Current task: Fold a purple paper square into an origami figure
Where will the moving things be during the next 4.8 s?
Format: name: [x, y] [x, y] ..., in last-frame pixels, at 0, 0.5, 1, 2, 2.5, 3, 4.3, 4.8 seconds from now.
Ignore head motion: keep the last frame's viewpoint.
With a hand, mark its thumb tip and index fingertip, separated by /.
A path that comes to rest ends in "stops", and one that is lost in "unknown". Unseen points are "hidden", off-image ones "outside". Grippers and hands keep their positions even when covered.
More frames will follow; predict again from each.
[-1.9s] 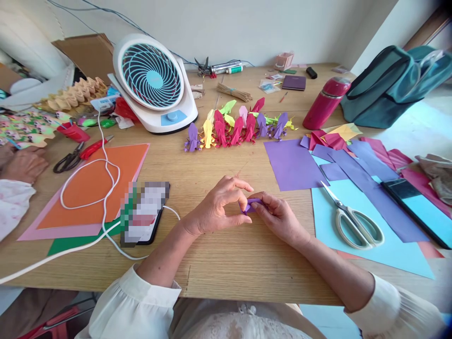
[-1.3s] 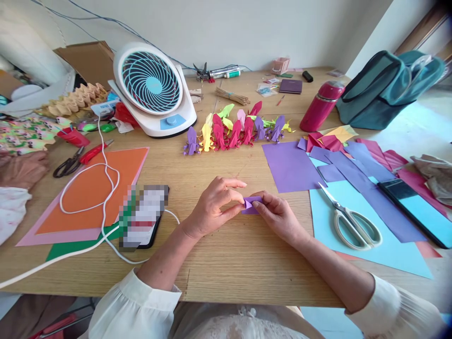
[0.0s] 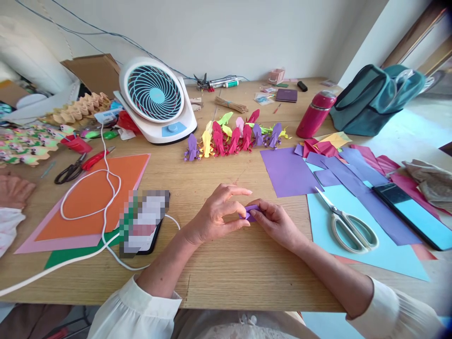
left hand: [250, 222]/[245, 219] [245, 211]/[245, 214] [247, 213]/[247, 216] [244, 206]/[246, 207] [246, 209]/[251, 207] [246, 207]/[245, 210] [245, 209]/[243, 200] [254, 216]/[251, 210]
right hand: [250, 210]/[244, 214] [254, 203]/[251, 209] [254, 205]/[250, 210] [253, 205]/[251, 212] [253, 205]/[253, 213] [253, 204]/[253, 212] [246, 214]/[247, 214] [249, 218]/[245, 217]

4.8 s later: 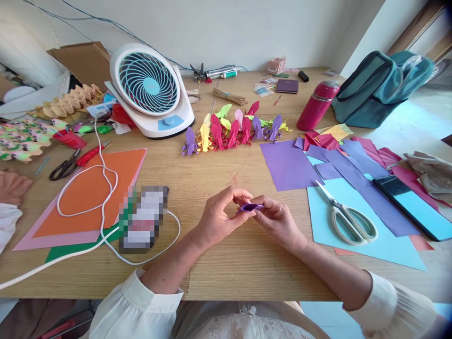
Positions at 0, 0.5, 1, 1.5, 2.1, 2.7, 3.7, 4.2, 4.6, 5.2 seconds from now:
left hand: [253, 210]/[251, 204] [252, 207]/[249, 209] [252, 204]/[245, 208] [251, 201]/[243, 207] [249, 200]/[242, 210] [247, 197]/[242, 208] [251, 201]/[245, 210] [246, 197]/[239, 206] [242, 194]/[234, 204] [249, 202]/[241, 207]
right hand: [249, 213]/[245, 211] [248, 211]/[248, 212] [245, 213]/[249, 215] [244, 211]/[250, 216] [245, 209]/[253, 216] [245, 209]/[252, 215] [241, 215]/[249, 220] [243, 211]/[251, 216] [244, 210]/[248, 213] [245, 206]/[252, 212]

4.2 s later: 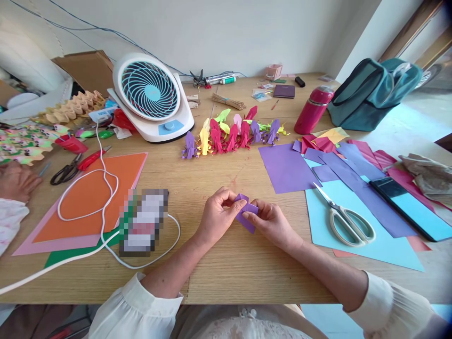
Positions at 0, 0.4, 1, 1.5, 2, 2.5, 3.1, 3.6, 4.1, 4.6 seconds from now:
small folded purple origami paper: [246, 213] [243, 209] [247, 207] [246, 208] [247, 208] [250, 209] [255, 217] [255, 221] stops
left hand: [245, 199]/[238, 208] [241, 196]/[233, 207] [248, 204]/[240, 209] [242, 198]/[235, 214] [246, 202]/[248, 194] [246, 209]/[244, 208] [247, 216]/[247, 218] [248, 221]/[247, 219] [246, 219]/[246, 221] [247, 221]/[246, 223]
right hand: [243, 214]/[250, 219] [243, 213]/[248, 216] [244, 208]/[251, 214] [243, 210]/[251, 216] [248, 212]/[255, 218] [255, 210]/[255, 216] [261, 215]/[255, 213] [265, 221]/[257, 220] [259, 222]/[256, 222] [261, 222]/[259, 225]

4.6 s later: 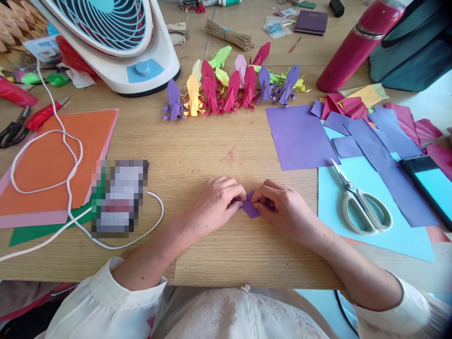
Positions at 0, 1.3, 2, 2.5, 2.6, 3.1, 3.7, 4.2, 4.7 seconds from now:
left hand: [243, 201]/[241, 204] [233, 219]/[245, 205] [233, 221]/[245, 211] [228, 212]/[244, 205] [232, 210]/[244, 205] [239, 205]/[240, 208] [235, 202]/[236, 207] stops
right hand: [260, 204]/[256, 207] [262, 216]/[252, 213] [263, 218]/[253, 213] [259, 211]/[251, 213] [257, 209]/[252, 214] [253, 206]/[250, 210] [250, 204]/[247, 206] stops

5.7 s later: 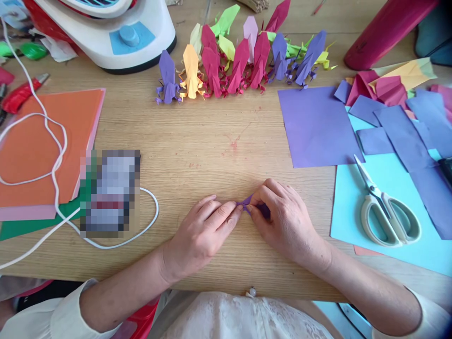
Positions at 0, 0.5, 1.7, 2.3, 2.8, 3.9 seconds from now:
small folded purple origami paper: [246, 203] [247, 203] [256, 206] [256, 206] [257, 205] [247, 213]
left hand: [230, 222]/[245, 209] [232, 223]/[245, 207] [233, 225]/[248, 206] [227, 222]/[250, 206] [229, 223]/[244, 201] [227, 217]/[233, 191]
right hand: [254, 204]/[256, 209] [254, 205]/[255, 209] [272, 208]/[259, 212] [272, 207]/[259, 211] [267, 204]/[256, 198] [249, 205]/[253, 199]

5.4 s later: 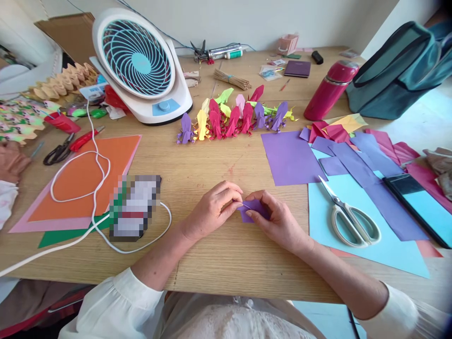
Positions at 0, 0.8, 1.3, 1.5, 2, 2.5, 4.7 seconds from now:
small folded purple origami paper: [253, 210] [252, 211] [248, 212] [247, 213] [245, 209] [250, 214] [243, 202]
left hand: [240, 201]/[242, 205] [244, 199]/[242, 191] [249, 202]/[244, 208] [249, 202]/[243, 207] [249, 200]/[238, 206] [257, 202]/[243, 209] unknown
right hand: [250, 212]/[247, 204] [247, 208]/[247, 209] [245, 209]/[247, 209] [243, 211]/[248, 216] [243, 210]/[243, 215] [245, 215]/[252, 223] [242, 199]/[253, 210]

